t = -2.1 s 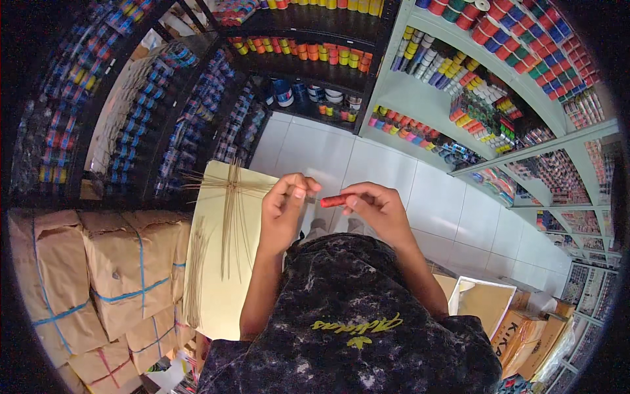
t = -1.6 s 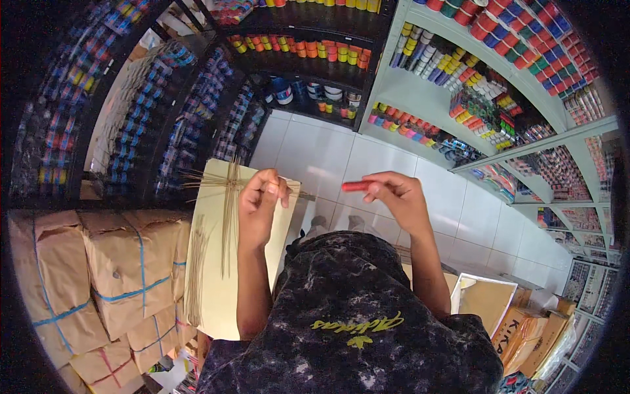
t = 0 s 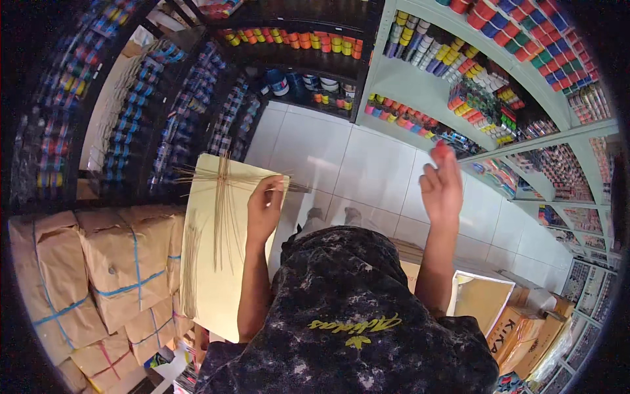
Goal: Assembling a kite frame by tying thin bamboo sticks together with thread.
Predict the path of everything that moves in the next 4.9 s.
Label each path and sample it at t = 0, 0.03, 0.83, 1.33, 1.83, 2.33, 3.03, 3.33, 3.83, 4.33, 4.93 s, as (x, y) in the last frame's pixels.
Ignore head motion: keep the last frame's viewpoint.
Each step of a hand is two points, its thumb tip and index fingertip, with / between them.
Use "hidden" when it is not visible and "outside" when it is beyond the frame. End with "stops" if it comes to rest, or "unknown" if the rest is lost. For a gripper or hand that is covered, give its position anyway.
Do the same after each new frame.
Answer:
red thread spool: (441, 153) (429, 152) (297, 175) (264, 175) (329, 190) (234, 181) (281, 182) (120, 199) (241, 177) (312, 191) (227, 189)
left hand: (281, 188)/(280, 180) (288, 187)/(287, 176) (286, 173)/(295, 172) (253, 172)/(264, 172) (336, 189)/(338, 187) (227, 180)/(234, 178) (267, 177)/(281, 177) (116, 213)/(119, 198) (226, 177)/(240, 172) (302, 181)/(312, 185) (213, 182)/(228, 184)
right hand: (454, 155)/(444, 149) (445, 153)/(432, 148) (396, 166)/(389, 163) (425, 156)/(423, 143) (343, 181)/(333, 179) (429, 169)/(426, 164) (313, 204)/(308, 206) (364, 186)/(360, 187) (387, 172)/(387, 157) (337, 183)/(334, 195) (436, 142)/(430, 140)

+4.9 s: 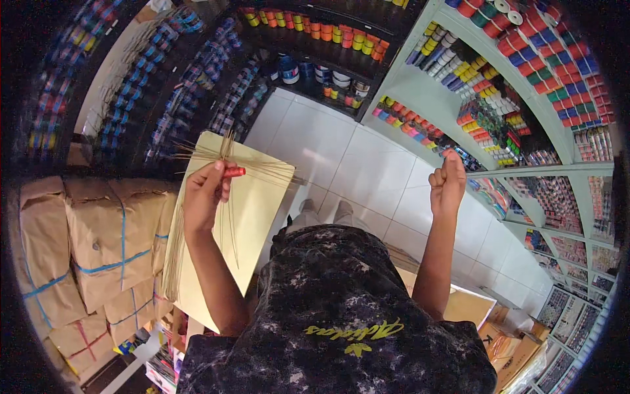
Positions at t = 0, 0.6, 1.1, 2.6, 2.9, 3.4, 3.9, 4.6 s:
red thread spool: (233, 172) (340, 175) (283, 165) (317, 201) (312, 198) (297, 184) (275, 194) (169, 247)
left hand: (220, 163)/(235, 166) (331, 175)/(336, 164) (268, 163)/(279, 162) (312, 186)/(326, 206) (304, 177)/(312, 208) (309, 183)/(304, 201) (285, 194)/(282, 213) (173, 248)/(181, 250)
right hand: (451, 155)/(444, 152) (362, 164)/(340, 154) (405, 166)/(397, 176) (348, 174)/(327, 163) (329, 200)/(342, 208) (315, 208)/(339, 211) (297, 219)/(311, 219) (371, 137)/(378, 154)

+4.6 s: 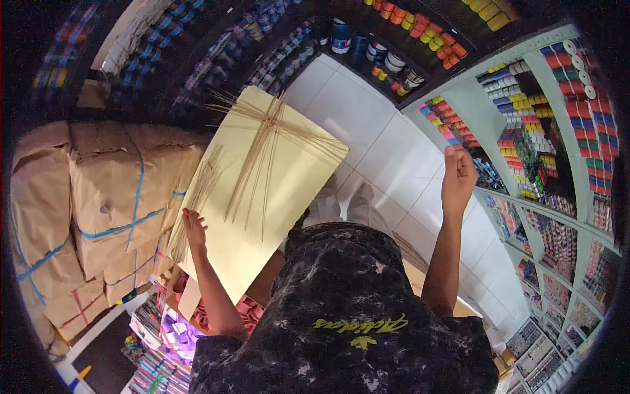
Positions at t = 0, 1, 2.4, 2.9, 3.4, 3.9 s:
red thread spool: (186, 212) hidden (206, 223) stops
length of thin thread: hidden hidden (396, 187) (437, 187) (455, 155) (456, 160)
left hand: (188, 211)/(196, 213) (206, 218)/(199, 217) (375, 176)/(377, 168) (430, 187)/(442, 176) (403, 132)/(402, 131) (353, 122)/(353, 120)
right hand: (446, 149)/(447, 167) (411, 174)/(407, 153) (410, 200)/(395, 179) (442, 189)/(429, 176) (493, 182)/(490, 180) (519, 193)/(518, 192)

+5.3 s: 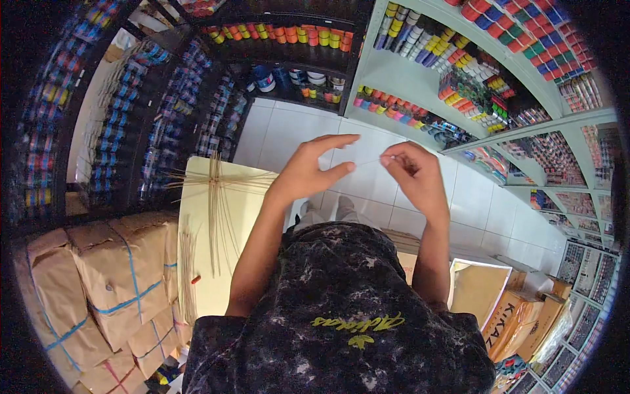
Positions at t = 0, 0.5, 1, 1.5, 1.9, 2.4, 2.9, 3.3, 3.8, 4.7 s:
length of thin thread: (368, 163) (366, 158) (383, 150) (378, 155) (378, 150) (377, 149) (375, 151) (367, 151) (361, 158) (335, 181)
left hand: (352, 167)/(358, 139) (356, 155)/(359, 151) (325, 143)/(327, 127) (374, 163)/(381, 136) (371, 151)/(373, 145) (370, 151)/(371, 146) (368, 152)/(369, 148) (358, 152)/(360, 148) (330, 163)/(331, 148) (232, 228)/(232, 228)
right hand: (386, 162)/(387, 158) (376, 165)/(379, 160) (396, 156)/(399, 154) (380, 157)/(379, 147) (381, 155)/(383, 147) (377, 151)/(378, 144) (377, 152)/(378, 153) (368, 154)/(370, 153) (364, 161)/(365, 160) (340, 180)/(341, 182)

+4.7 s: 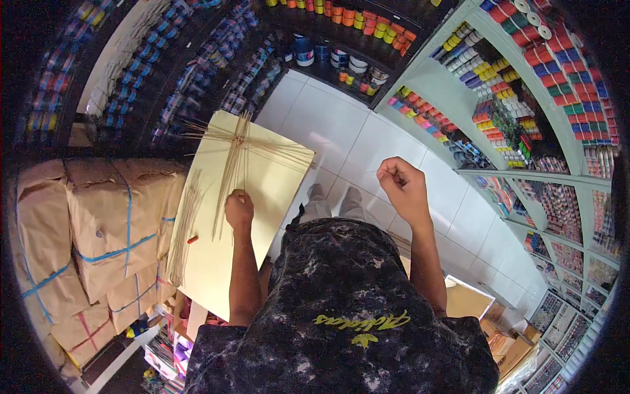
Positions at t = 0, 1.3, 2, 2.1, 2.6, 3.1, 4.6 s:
bamboo cross kite frame: (239, 163) (238, 81) (249, 61) (248, 58) (241, 90) (266, 148) (254, 201)
length of thin thread: (376, 172) (364, 181) (363, 173) (362, 171) (364, 171) (359, 188) (363, 194)
left hand: (244, 193)/(244, 193) (270, 123)/(271, 119) (294, 97)/(290, 93) (295, 97)/(290, 93) (268, 110)/(267, 107) (259, 156)/(262, 169) (353, 199)/(354, 200)
right hand: (381, 172)/(382, 175) (372, 182)/(371, 179) (367, 174)/(367, 172) (367, 175)/(366, 172) (367, 170)/(367, 172) (363, 188)/(363, 188) (374, 200)/(374, 194)

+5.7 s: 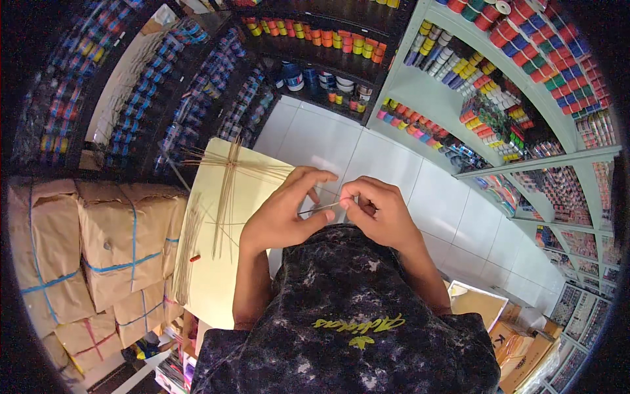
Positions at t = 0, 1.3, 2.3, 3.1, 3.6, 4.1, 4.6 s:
bamboo cross kite frame: (232, 224) (238, 196) (233, 199) (231, 202) (231, 208) (232, 206) (231, 217)
left hand: (330, 208)/(338, 183) (326, 199)/(331, 195) (326, 200)/(329, 198) (323, 208)/(326, 204) (322, 201)/(323, 200) (324, 209)/(324, 208) (324, 200)/(326, 195)
right hand: (345, 204)/(346, 198) (342, 195)/(343, 188) (341, 192)/(339, 188) (340, 197)/(337, 192) (335, 204)/(334, 198) stops

